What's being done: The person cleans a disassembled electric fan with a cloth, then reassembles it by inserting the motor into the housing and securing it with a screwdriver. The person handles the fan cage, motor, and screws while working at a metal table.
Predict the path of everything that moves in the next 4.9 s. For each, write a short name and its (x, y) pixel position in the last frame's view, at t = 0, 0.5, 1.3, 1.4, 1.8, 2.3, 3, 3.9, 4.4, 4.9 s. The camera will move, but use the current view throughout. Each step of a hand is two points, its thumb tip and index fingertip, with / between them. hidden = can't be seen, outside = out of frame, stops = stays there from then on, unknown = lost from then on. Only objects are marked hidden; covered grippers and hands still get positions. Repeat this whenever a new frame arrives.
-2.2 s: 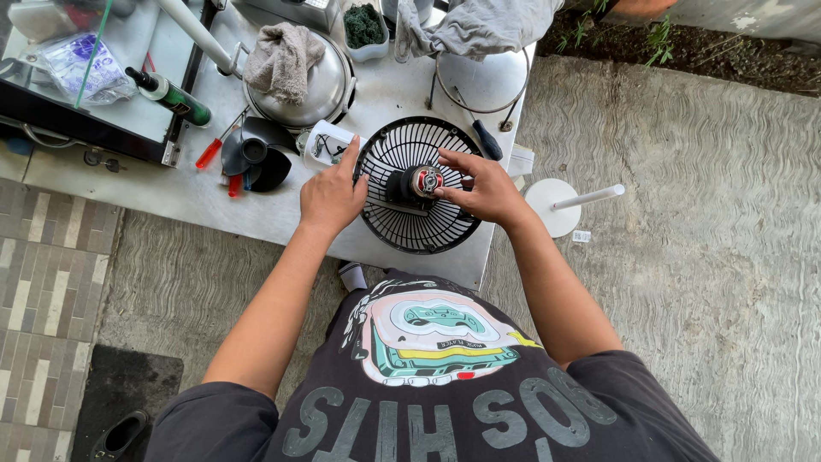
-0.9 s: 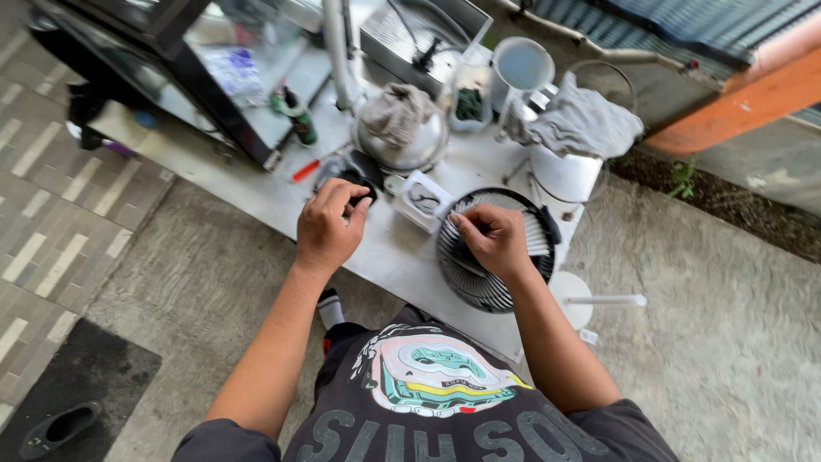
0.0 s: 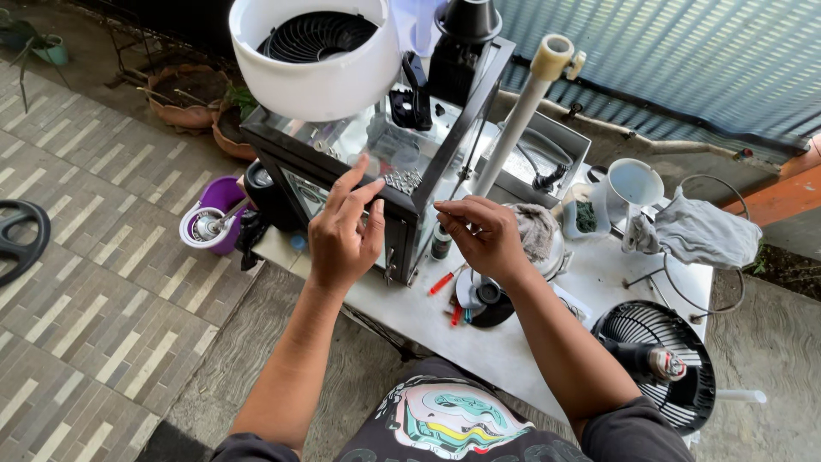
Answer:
dark blue-handled screwdriver: (710, 310) (710, 310) (710, 310) (710, 310) (710, 310) (710, 310) (710, 310) (690, 298) (745, 316) (731, 313)
small silver screw: hidden hidden hidden (392, 180) (377, 174) (450, 221) (587, 274) (623, 288) (612, 292) (600, 296)
left hand: (378, 200)/(378, 187) (374, 192)/(380, 171) (385, 177)/(380, 180) (383, 176)/(378, 182) (371, 176)/(373, 172) (439, 228)/(443, 220) (584, 278)/(583, 272) (613, 291)/(621, 288) (605, 296)/(612, 285) (596, 301)/(601, 288)
right hand: (443, 218)/(437, 205) (420, 211)/(401, 190) (419, 201)/(407, 182) (418, 199)/(406, 178) (438, 206)/(430, 192) (460, 237)/(465, 229) (635, 299)/(634, 294) (666, 306)/(671, 300) (739, 332)/(715, 309) (721, 325)/(698, 302)

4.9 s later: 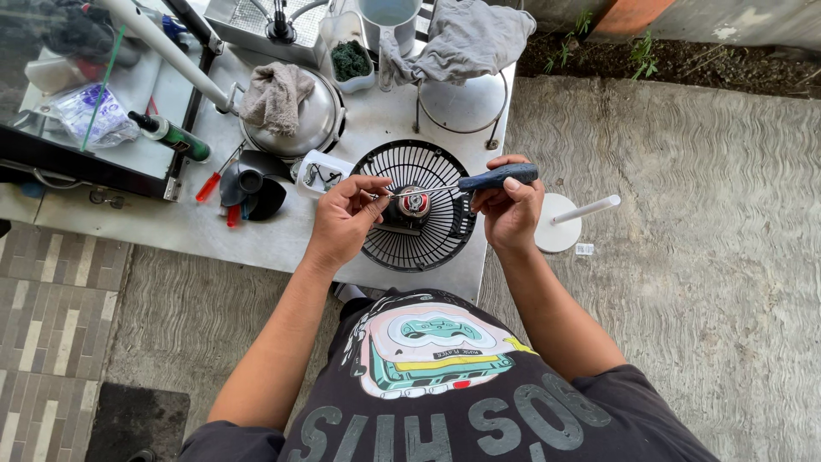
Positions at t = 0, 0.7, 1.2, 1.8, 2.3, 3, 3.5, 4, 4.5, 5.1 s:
black fan cage with motor and white housing: (410, 205) (410, 205) (410, 205) (410, 205) (417, 197) (424, 205) (426, 205) (427, 205) (426, 198) (429, 196)
dark blue-handled screwdriver: (473, 184) (463, 180) (451, 179) (435, 171) (415, 153) (419, 160) (419, 162) (409, 166) (399, 168) (395, 175)
small silver screw: (390, 194) (386, 200) (372, 190) hidden hidden hidden hidden hidden hidden hidden
left hand: (387, 201)/(389, 185) (380, 207)/(382, 195) (370, 197)/(369, 184) (350, 205)/(345, 190) (409, 218)/(412, 200) (399, 225)/(418, 210) (399, 225)/(419, 209) (398, 226)/(417, 211) (397, 222)/(414, 196) (384, 211)/(392, 209)
right hand: (511, 183)/(494, 163) (500, 170)/(482, 161) (474, 173)/(466, 162) (439, 169)/(441, 158) (403, 155)/(407, 143) (405, 162)/(410, 151) (406, 164)/(411, 153) (397, 176)/(394, 135) (401, 165)/(390, 138) (397, 170)/(382, 151)

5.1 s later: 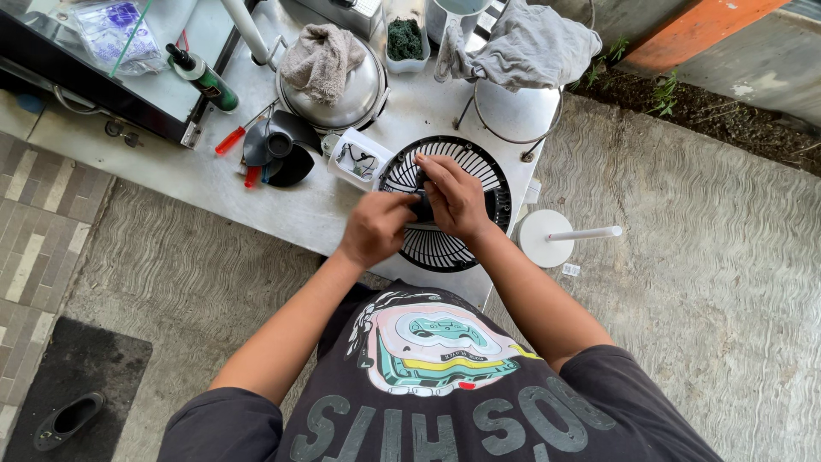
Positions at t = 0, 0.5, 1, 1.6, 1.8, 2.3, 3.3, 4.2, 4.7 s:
black fan cage with motor and white housing: (444, 204) (444, 202) (440, 197) (443, 195) (445, 195) (443, 195) (444, 197) (435, 206) (395, 202)
dark blue-handled screwdriver: (425, 184) (428, 181) (427, 165) (420, 164) (421, 167) (421, 166) (428, 162) (429, 188) (375, 195)
left hand: (402, 214)/(411, 214) (422, 194)/(418, 173) (420, 182)/(418, 158) (420, 175)/(421, 158) (420, 178)/(415, 156) (417, 179)/(415, 158) (424, 172)/(419, 159) (384, 180)/(376, 160) (345, 175)/(350, 152)
right hand: (428, 179)/(419, 158) (405, 195)/(430, 167) (419, 170)/(424, 149) (424, 169)/(419, 148) (413, 170)/(433, 157) (412, 170)/(422, 152) (421, 173)/(424, 140) (413, 187)/(419, 176) (376, 212)/(383, 197)

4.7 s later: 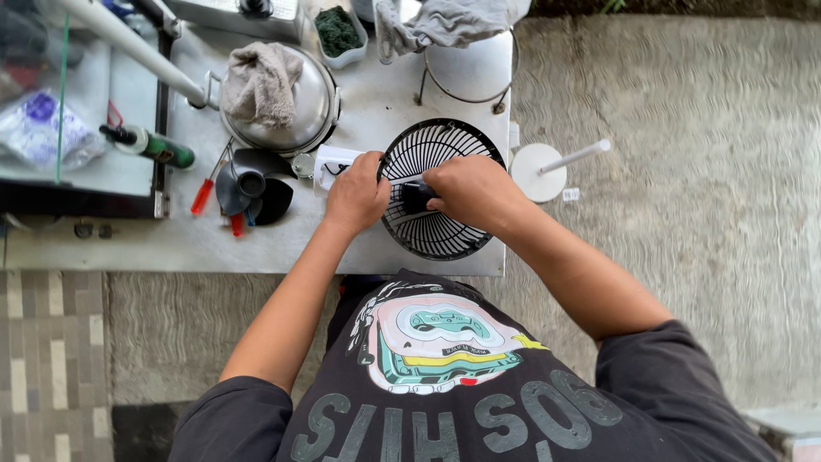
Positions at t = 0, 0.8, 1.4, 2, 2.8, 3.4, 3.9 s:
black fan cage with motor and white housing: (443, 190) (436, 189) (429, 189) (428, 193) (411, 180) (435, 181) (448, 188)
dark blue-handled screwdriver: (426, 190) (407, 181) (396, 182) (392, 179) (444, 171) (462, 169) hidden
left hand: (383, 179)/(380, 155) (382, 183)/(384, 148) (379, 187)/(381, 151) (372, 186)/(379, 152) (357, 169)/(358, 137) (374, 179)/(374, 156) (393, 191)/(396, 168)
right hand: (433, 206)/(435, 189) (410, 194)/(413, 194) (396, 210)/(404, 204) (389, 203)/(400, 198) (442, 183)/(448, 169) (460, 194)/(466, 157) (470, 204)/(469, 164)

